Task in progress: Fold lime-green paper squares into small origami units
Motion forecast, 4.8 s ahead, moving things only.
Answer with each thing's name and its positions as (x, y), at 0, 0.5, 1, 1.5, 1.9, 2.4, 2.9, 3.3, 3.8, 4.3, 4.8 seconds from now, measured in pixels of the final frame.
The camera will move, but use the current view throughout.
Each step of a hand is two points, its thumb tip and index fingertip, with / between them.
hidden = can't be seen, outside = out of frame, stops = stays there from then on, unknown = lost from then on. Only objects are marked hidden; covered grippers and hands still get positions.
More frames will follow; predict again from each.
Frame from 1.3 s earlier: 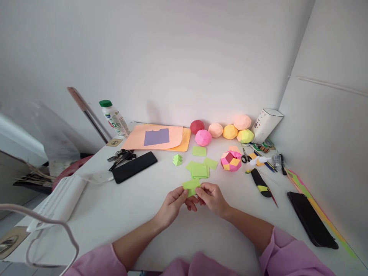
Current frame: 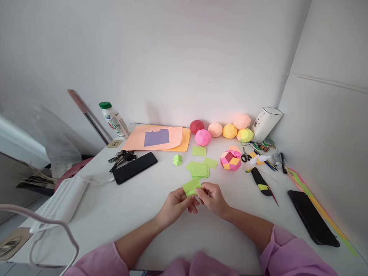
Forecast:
lime-green paper square: (191, 187) (192, 187) (191, 189) (187, 185) (189, 187) (197, 182) (192, 191) (193, 191) (194, 190) (194, 194) (190, 190)
left hand: (195, 195)/(195, 198) (196, 193)/(195, 198) (194, 193)/(191, 198) (191, 191)/(188, 196) (193, 193)/(190, 199) (189, 190)/(186, 195) (191, 190)/(187, 186) (186, 186)/(186, 183) (194, 199)/(191, 182) (192, 196)/(191, 182) (187, 186)/(187, 192)
right hand: (197, 190)/(205, 198) (197, 190)/(205, 199) (195, 195)/(197, 199) (200, 189)/(202, 190) (195, 195)/(199, 200) (202, 189)/(207, 194) (194, 190)/(197, 192) (193, 194)/(197, 196) (194, 192)/(199, 196) (194, 190)/(199, 202) (194, 189)/(197, 202)

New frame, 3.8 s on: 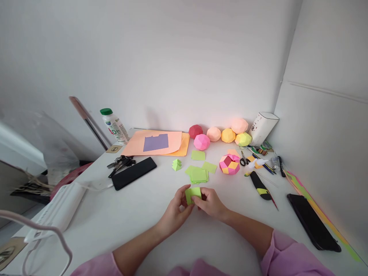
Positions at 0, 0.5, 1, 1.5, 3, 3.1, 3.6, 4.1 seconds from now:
left hand: (193, 204)/(190, 186) (191, 201)/(190, 187) (186, 191)/(186, 197) (187, 190)/(185, 197) (192, 198)/(191, 201) (192, 198)/(191, 202) (192, 197)/(190, 202) (191, 196)/(191, 199)
right hand: (193, 197)/(198, 201) (193, 194)/(198, 207) (193, 193)/(196, 208) (193, 204)/(190, 192) (194, 196)/(195, 199) (195, 196)/(195, 199) (195, 195)/(195, 198) (195, 194)/(196, 188)

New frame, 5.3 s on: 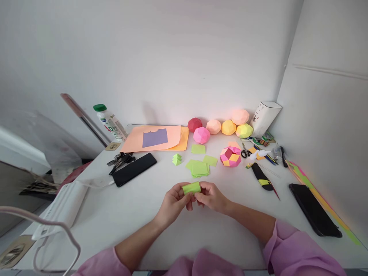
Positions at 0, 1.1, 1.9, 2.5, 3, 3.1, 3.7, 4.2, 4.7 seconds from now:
lime-green paper square: (191, 188) (189, 183) (194, 191) (191, 193) (191, 192) (191, 192) (191, 195) stops
left hand: (193, 192)/(191, 189) (189, 187)/(179, 188) (190, 189)/(185, 189) (192, 196)/(196, 182) (193, 194)/(195, 185) (193, 194)/(195, 186) (193, 196)/(197, 192) (193, 197)/(196, 197) (194, 195)/(196, 197)
right hand: (195, 197)/(195, 197) (203, 186)/(202, 182) (196, 190)/(203, 193) (195, 193)/(198, 197) (196, 192)/(195, 194) (196, 192)/(195, 193) (196, 192)/(196, 190) (196, 192)/(197, 192) (198, 188)/(198, 193)

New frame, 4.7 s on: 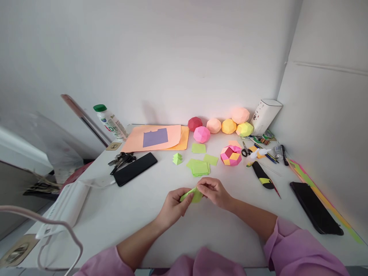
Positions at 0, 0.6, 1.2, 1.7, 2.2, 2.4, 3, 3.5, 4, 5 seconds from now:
left hand: (194, 193)/(196, 196) (194, 191)/(194, 189) (193, 190)/(191, 191) (192, 190)/(189, 193) (187, 187)/(186, 193) (182, 184)/(183, 190) (189, 193)/(188, 196) (193, 194)/(192, 198) (185, 189)/(184, 192) (183, 183)/(186, 179)
right hand: (199, 187)/(198, 192) (196, 188)/(195, 188) (196, 190)/(193, 193) (196, 191)/(193, 195) (195, 191)/(194, 195) (196, 190)/(195, 194) (196, 192)/(196, 196) (197, 194)/(195, 196) (202, 187)/(203, 188) (198, 185)/(194, 186)

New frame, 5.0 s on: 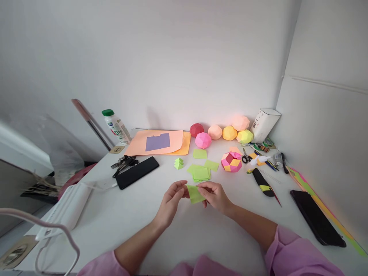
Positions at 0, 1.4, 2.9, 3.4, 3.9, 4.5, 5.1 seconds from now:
lime-green paper square: (195, 194) (191, 195) (193, 199) stops
left hand: (185, 187)/(187, 184) (191, 198)/(194, 186) (194, 198)/(197, 201) (194, 199)/(196, 202) (193, 200)/(196, 202) (195, 197)/(196, 199) (194, 195)/(193, 197)

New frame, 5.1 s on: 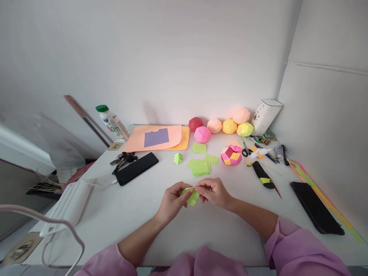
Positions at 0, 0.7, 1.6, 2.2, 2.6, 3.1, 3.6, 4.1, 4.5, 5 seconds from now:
left hand: (193, 189)/(193, 191) (191, 192)/(192, 195) (193, 193)/(192, 198) (184, 188)/(183, 193) (191, 192)/(189, 197) (193, 194)/(192, 197) (188, 189)/(186, 194) (190, 188)/(188, 188) (189, 185)/(186, 188) (195, 193)/(193, 184)
right hand: (197, 189)/(195, 192) (196, 190)/(195, 195) (196, 193)/(197, 196) (201, 186)/(201, 186) (198, 195)/(198, 198) (199, 196)/(200, 199) (203, 192)/(205, 195) (199, 185)/(200, 187) (196, 191)/(202, 194) (197, 191)/(204, 193)

